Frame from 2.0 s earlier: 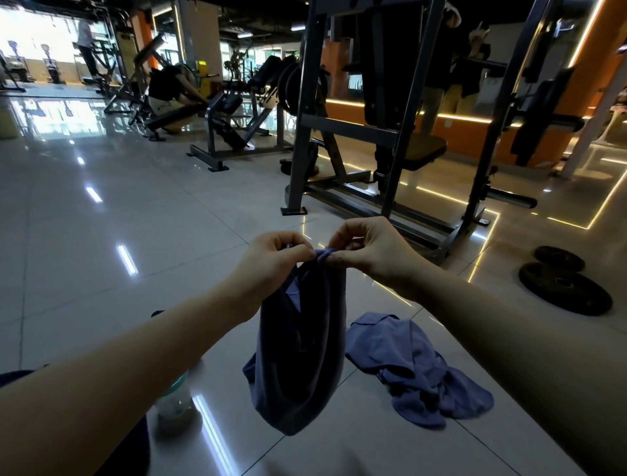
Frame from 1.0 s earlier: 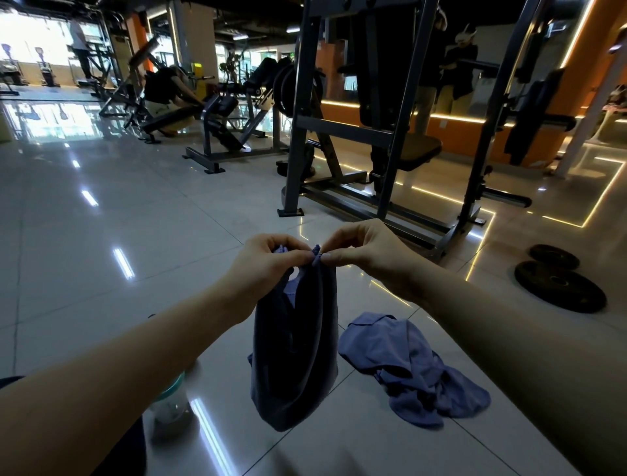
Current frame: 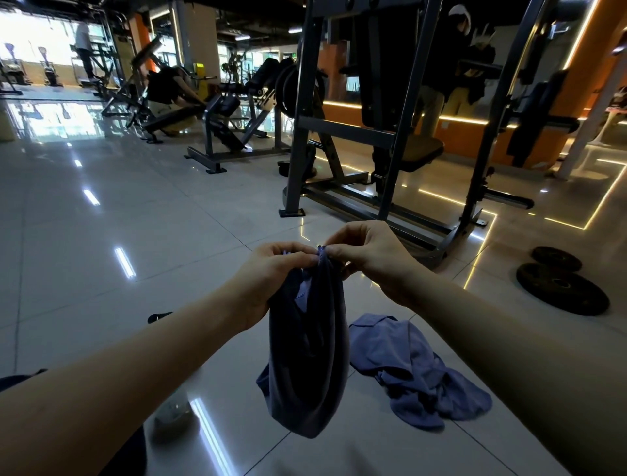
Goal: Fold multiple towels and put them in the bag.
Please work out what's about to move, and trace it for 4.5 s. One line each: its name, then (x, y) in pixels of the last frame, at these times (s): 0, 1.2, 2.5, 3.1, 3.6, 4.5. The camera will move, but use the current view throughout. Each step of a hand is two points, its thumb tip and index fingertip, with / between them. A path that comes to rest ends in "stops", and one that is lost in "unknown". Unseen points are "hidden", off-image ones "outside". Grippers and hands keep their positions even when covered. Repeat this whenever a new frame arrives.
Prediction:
blue Yoga Fitness towel: (307, 345) (320, 292) (323, 293) (310, 311) (319, 313) (309, 318)
left hand: (314, 262)/(319, 261) (244, 248)/(261, 239) (237, 252)/(247, 246) (234, 249)/(241, 246) (235, 248)/(239, 248) (225, 247)/(227, 247)
right hand: (330, 250)/(326, 248) (413, 232)/(413, 233) (403, 259)/(392, 248) (395, 271)/(384, 266) (394, 267)/(397, 263) (388, 270)/(377, 269)

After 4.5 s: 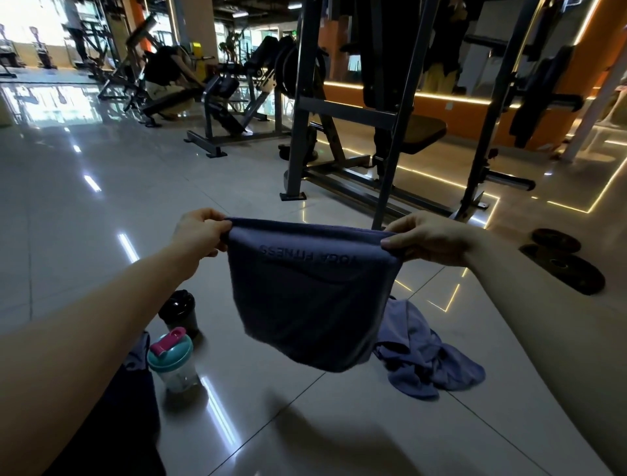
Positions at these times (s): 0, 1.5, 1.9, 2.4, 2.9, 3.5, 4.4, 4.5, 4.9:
blue Yoga Fitness towel: (310, 292) (304, 426) outside (323, 475) (319, 472) (320, 461) (322, 458) (322, 458) (324, 450)
left hand: (228, 225)/(230, 225) (217, 438)/(228, 435) outside (245, 440)/(249, 444) (257, 425)/(250, 430) (262, 402)/(257, 410) (267, 401)/(266, 400) (266, 401)/(266, 400) (266, 389)/(265, 387)
right hand: (385, 245)/(374, 245) (383, 437)/(392, 436) outside (396, 449)/(394, 455) (384, 435)/(383, 440) (388, 437)/(384, 437) (391, 439)/(391, 440) (391, 439)/(392, 439) (395, 425)/(392, 420)

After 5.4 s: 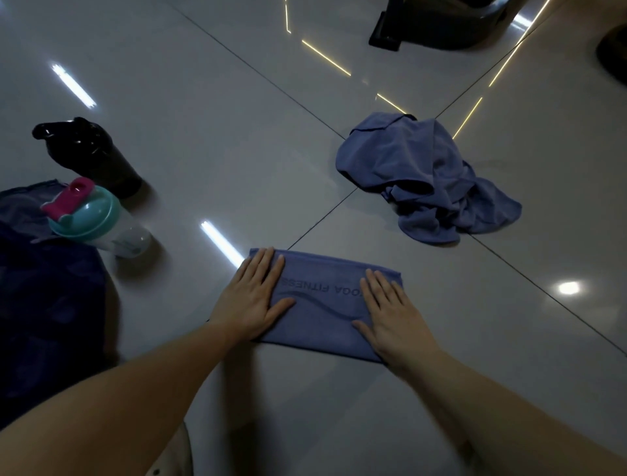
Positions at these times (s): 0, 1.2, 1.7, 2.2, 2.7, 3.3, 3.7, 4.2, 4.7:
blue Yoga Fitness towel: (322, 306) (304, 308) (291, 245) (288, 237) (312, 362) (310, 326) (310, 322) stops
left hand: (290, 294)/(278, 255) (277, 324)/(261, 317) (248, 236)/(242, 223) (255, 271)/(231, 260) (273, 388)/(267, 383) (268, 298)/(268, 301) (263, 288)/(262, 298) (293, 310)/(286, 280) (299, 322)/(287, 285)
right hand: (355, 317)/(363, 279) (287, 266)/(286, 258) (305, 189)/(309, 185) (347, 246)/(355, 245) (367, 381)/(377, 388) (347, 293)/(349, 299) (345, 292)/(360, 300) (338, 309)/(338, 303) (340, 307)/(323, 279)

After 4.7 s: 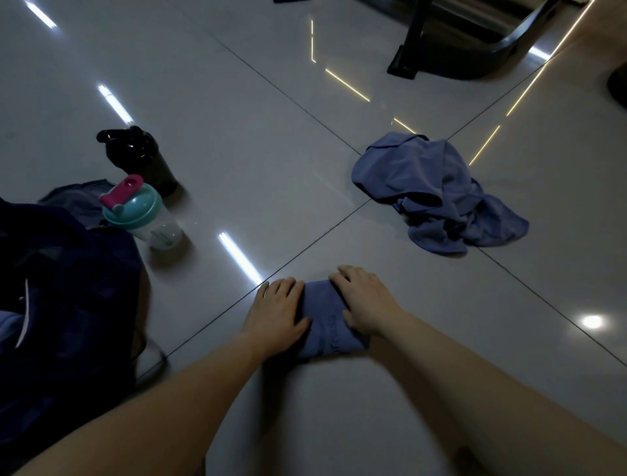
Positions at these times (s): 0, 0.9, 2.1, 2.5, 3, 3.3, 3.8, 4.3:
blue Yoga Fitness towel: (324, 318) (322, 287) (316, 313) (318, 305) (327, 299) (316, 305) (302, 291) (227, 235)
left hand: (310, 316)/(301, 283) (298, 279)/(295, 268) (284, 305)/(278, 310) (284, 282)/(275, 291) (309, 302)/(304, 296) (284, 320)/(297, 288) (271, 265)/(274, 266) (192, 156)/(182, 181)
right hand: (349, 306)/(334, 279) (354, 279)/(340, 264) (345, 311)/(353, 307) (349, 286)/(359, 290) (347, 284)/(354, 269) (339, 336)/(341, 305) (332, 304)/(332, 303) (243, 293)/(239, 268)

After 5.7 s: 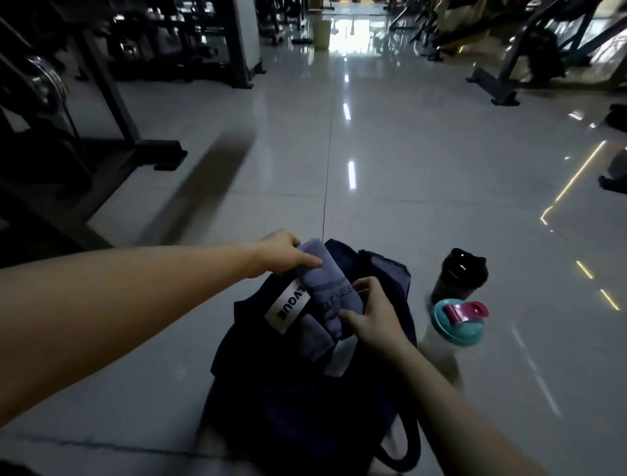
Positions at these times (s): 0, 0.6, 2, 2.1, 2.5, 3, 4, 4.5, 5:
blue Yoga Fitness towel: (329, 286) (316, 291) (315, 298) (315, 294) (313, 295) (314, 291) (312, 305) (311, 311) (317, 312)
left hand: (321, 262)/(300, 259) (316, 296)/(302, 286) (282, 281)/(279, 281) (279, 291)/(290, 276) (283, 294)/(294, 279) (282, 276)/(286, 279) (282, 280)/(285, 277) (283, 294)/(287, 291) (279, 332)/(282, 299)
right hand: (341, 314)/(351, 293) (321, 337)/(327, 317) (281, 323)/(301, 301) (288, 322)/(303, 297) (288, 323)/(300, 298) (282, 313)/(298, 286) (292, 346)/(285, 314) (278, 342)/(276, 328) (294, 338)/(305, 312)

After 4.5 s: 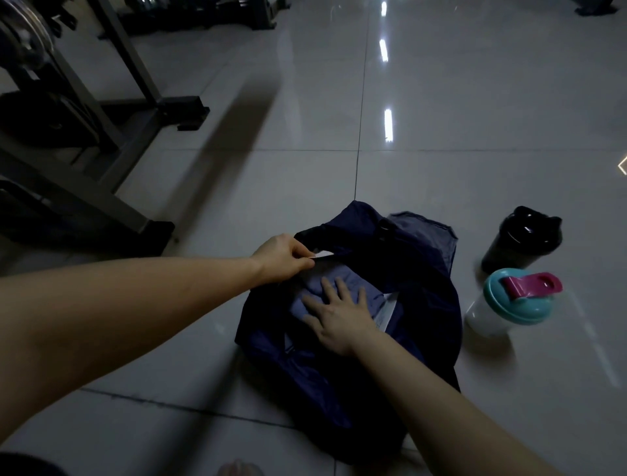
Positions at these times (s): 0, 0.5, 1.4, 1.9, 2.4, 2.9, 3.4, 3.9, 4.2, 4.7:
blue Yoga Fitness towel: (343, 281) (349, 281) (347, 286) (376, 336) hidden hidden hidden hidden hidden hidden
left hand: (311, 261)/(315, 257) (308, 301)/(310, 265) (330, 299)/(315, 268) (560, 297)/(555, 253) outside outside outside unknown
right hand: (307, 313)/(304, 296) (324, 308)/(336, 280) (355, 306)/(361, 299) (599, 304)/(574, 296) outside outside outside unknown

